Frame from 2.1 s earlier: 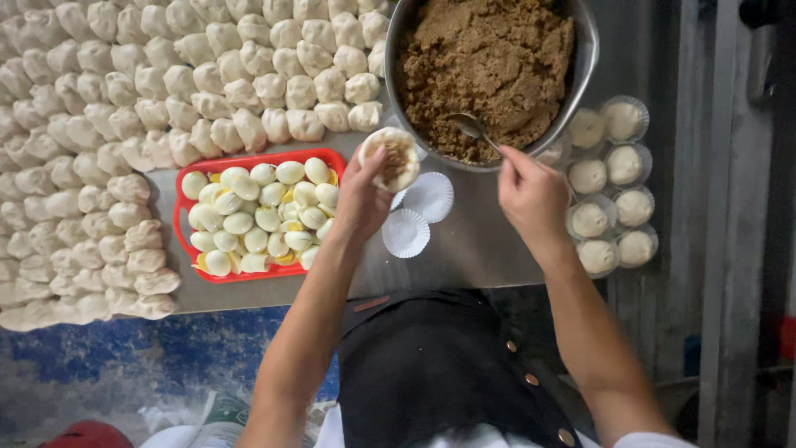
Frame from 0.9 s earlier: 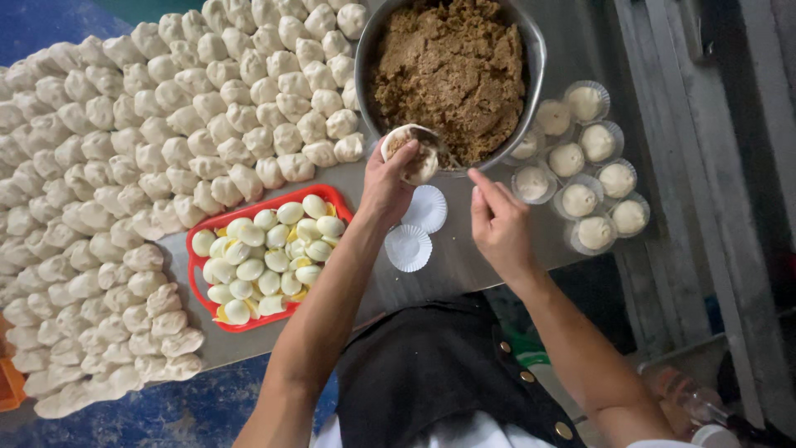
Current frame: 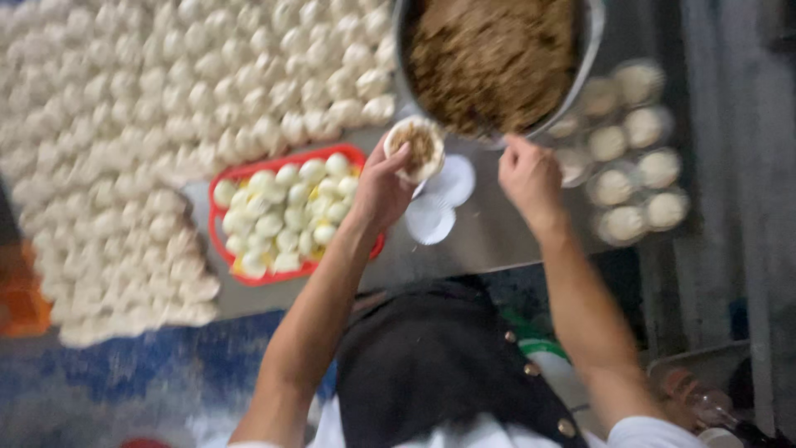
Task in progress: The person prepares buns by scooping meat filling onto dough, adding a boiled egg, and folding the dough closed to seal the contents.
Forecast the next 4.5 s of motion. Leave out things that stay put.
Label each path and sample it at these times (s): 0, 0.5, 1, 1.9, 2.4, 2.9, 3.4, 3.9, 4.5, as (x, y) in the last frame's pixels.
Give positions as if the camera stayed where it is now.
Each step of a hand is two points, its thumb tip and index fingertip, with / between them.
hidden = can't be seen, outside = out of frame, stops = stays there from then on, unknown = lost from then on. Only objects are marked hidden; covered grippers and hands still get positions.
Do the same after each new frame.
metal spoon: (494, 137) (510, 131) stops
filled dough bun: (414, 149) (283, 171) (249, 201) (262, 198) (279, 201) (308, 198) (304, 206) (307, 203) (338, 196)
boiled egg piece: hidden hidden hidden hidden (342, 186) (319, 198) (308, 212) (302, 213) (327, 210)
left hand: (408, 144)/(416, 122) (255, 171)/(268, 146) (225, 205)/(232, 181) (241, 197)/(252, 178) (265, 209)/(270, 179) (300, 200)/(312, 177) (316, 212)/(316, 183) (316, 213)/(312, 177) (345, 204)/(330, 174)
right hand: (509, 143)/(507, 136) (383, 190)/(377, 169) (334, 182)/(338, 173) (332, 219)/(336, 206) (337, 194)/(339, 176) (318, 207)/(330, 190) (327, 220)/(318, 206) (337, 182)/(325, 170) (360, 202)/(358, 184)

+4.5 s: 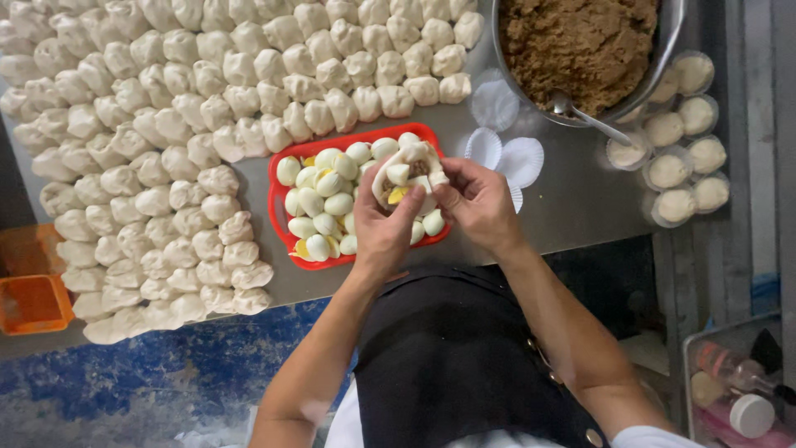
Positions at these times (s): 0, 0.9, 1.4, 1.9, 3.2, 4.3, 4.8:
filled dough bun: (409, 179) (427, 195) (428, 206) (429, 182) (429, 201) (446, 220) (484, 225)
left hand: (419, 188)/(400, 156) (434, 198)/(436, 163) (437, 212)/(444, 183) (415, 184)/(403, 143) (455, 223)/(417, 153) (428, 189)/(452, 173) (444, 199)/(463, 213)
right hand: (436, 186)/(428, 167) (455, 187)/(465, 161) (448, 208)/(439, 183) (448, 186)/(455, 175) (459, 190)/(460, 176) (451, 222)/(455, 209) (483, 246)/(493, 213)

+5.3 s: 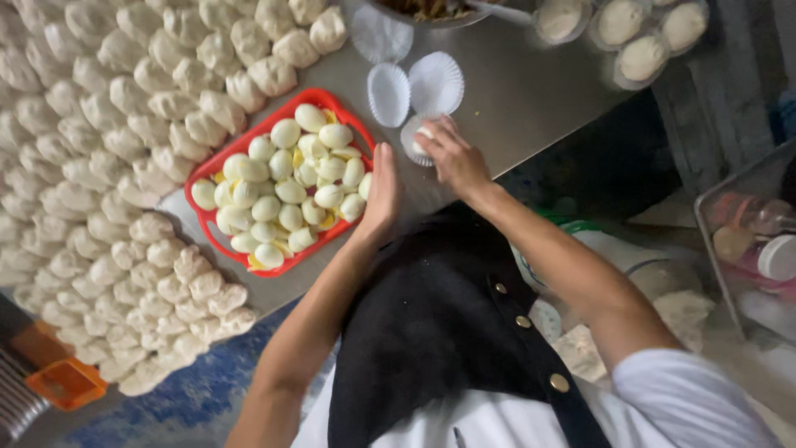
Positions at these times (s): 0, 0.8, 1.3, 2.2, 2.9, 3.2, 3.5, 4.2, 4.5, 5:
metal spoon: (495, 10) (495, 10) (495, 10) (495, 10) (495, 10) (495, 10) (495, 10) outside (447, 20) outside
filled dough bun: (424, 139) (587, 64) (598, 55) stops
dough bun: (228, 299) (228, 299) (228, 299) (248, 278) (226, 279) (277, 263) (376, 225) (395, 112) (386, 68) (416, 24)
white paper liner: (420, 141) (582, 69) (598, 59) stops
left hand: (386, 152)/(382, 143) (394, 151)/(390, 143) (266, 221)/(281, 202) (189, 314)/(203, 280) (119, 263)/(170, 184) (152, 250)/(217, 178) (370, 254)/(374, 239) (393, 107)/(383, 87) (391, 61)/(385, 47) (377, 2)/outside
right hand: (437, 150)/(418, 135) (567, 70)/(602, 36) (353, 166)/(351, 151) (219, 294)/(216, 288) (131, 350)/(34, 338) (244, 279)/(224, 247) (361, 203)/(356, 186) (484, 2)/(482, 4) (460, 18)/(453, 19) outside

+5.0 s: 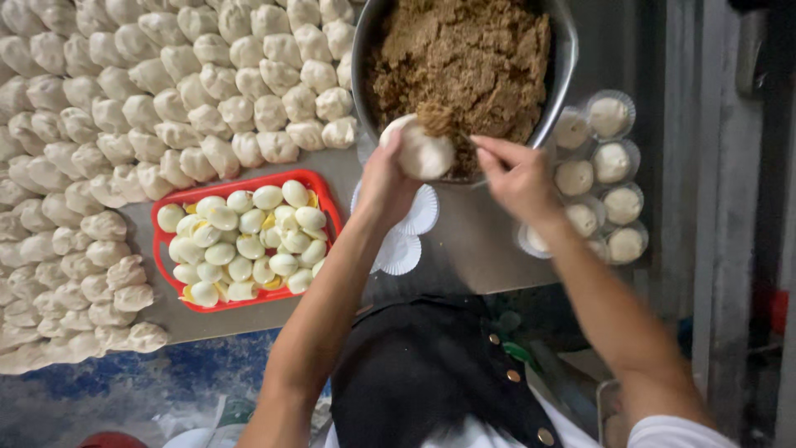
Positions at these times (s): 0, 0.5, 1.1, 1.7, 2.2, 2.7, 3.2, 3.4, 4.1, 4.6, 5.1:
metal spoon: (458, 132) (464, 133) (457, 152) (458, 165) (460, 154) (477, 127) (498, 118) stops
dough bun: (418, 148) (394, 131) (427, 149) (420, 159) (410, 168) (362, 178) (251, 205) (247, 209) (236, 221) (250, 222) (248, 219)
left hand: (395, 129)/(416, 120) (374, 120)/(388, 107) (411, 141)/(424, 127) (424, 150)/(420, 133) (414, 160)/(412, 143) (353, 165)/(366, 148) (242, 195)/(253, 172) (240, 201)/(252, 178) (238, 211)/(244, 190) (253, 213)/(257, 193) (250, 211)/(253, 192)
right hand: (479, 153)/(472, 137) (485, 161)/(479, 147) (475, 184)/(471, 158) (483, 196)/(481, 170) (484, 199)/(481, 175) (505, 144)/(514, 120) (352, 193)/(350, 172) (352, 200)/(356, 174) (320, 233)/(317, 213) (321, 220)/(322, 205) (325, 229)/(309, 192)

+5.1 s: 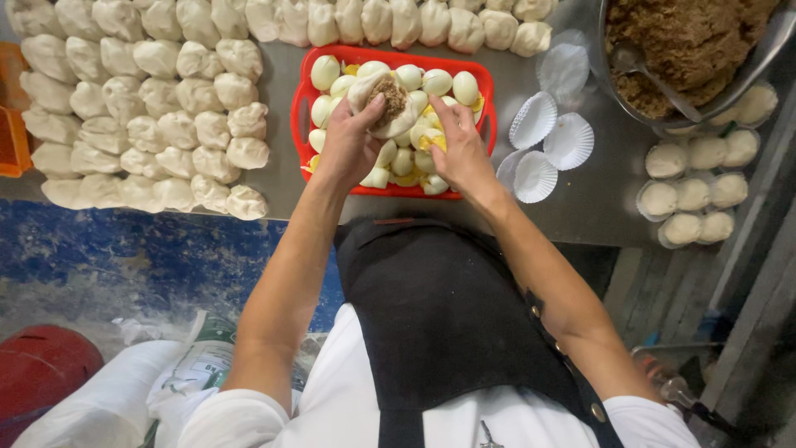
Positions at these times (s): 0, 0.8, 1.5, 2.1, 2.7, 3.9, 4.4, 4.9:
dough bun: (387, 102) (418, 122) (431, 127) (440, 143) (461, 133) (500, 164) (500, 169) (502, 177)
boiled egg piece: (434, 139) (485, 133) (447, 131) (440, 143) (457, 143) (492, 160) (497, 163) hidden
left hand: (378, 97)/(384, 78) (406, 104)/(423, 90) (446, 135)/(445, 105) (455, 151)/(460, 118) (470, 155)/(470, 100) (503, 174)/(517, 137) (508, 173)/(521, 152) (510, 179)/(523, 163)
right hand: (432, 149)/(435, 101) (493, 123)/(497, 106) (455, 154)/(462, 137) (485, 157)/(493, 132) (508, 156)/(508, 136) (522, 176)/(527, 153) (521, 175)/(525, 148) (512, 184)/(521, 170)

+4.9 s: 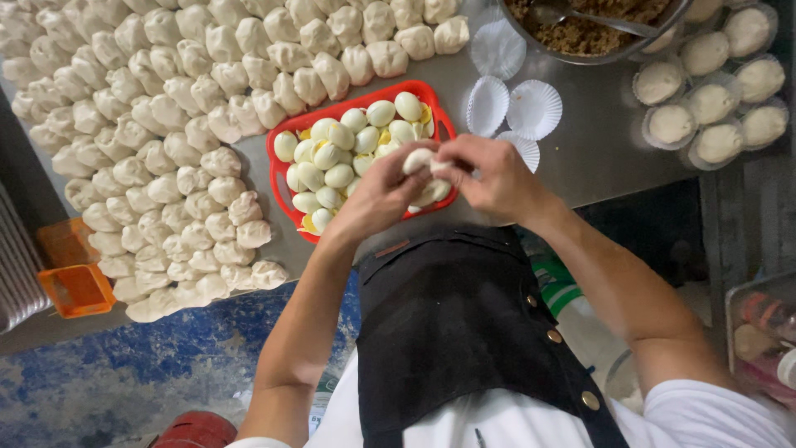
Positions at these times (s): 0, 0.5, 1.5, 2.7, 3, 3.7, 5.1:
dough bun: (425, 175) (421, 180) (418, 148) (430, 185) (425, 169) (435, 182) (506, 211)
white paper liner: (524, 152) (524, 152) (524, 152) (524, 152) (524, 152) (524, 152) (492, 213)
left hand: (433, 174)/(442, 153) (429, 188)/(434, 148) (402, 168)/(415, 133) (417, 167)/(445, 140) (418, 157)/(424, 130) (431, 170)/(445, 149) (474, 165)/(495, 170)
right hand: (437, 177)/(438, 162) (428, 184)/(418, 167) (424, 168)/(427, 137) (449, 188)/(444, 174) (449, 170)/(451, 161) (450, 191)/(455, 174) (510, 221)/(506, 190)

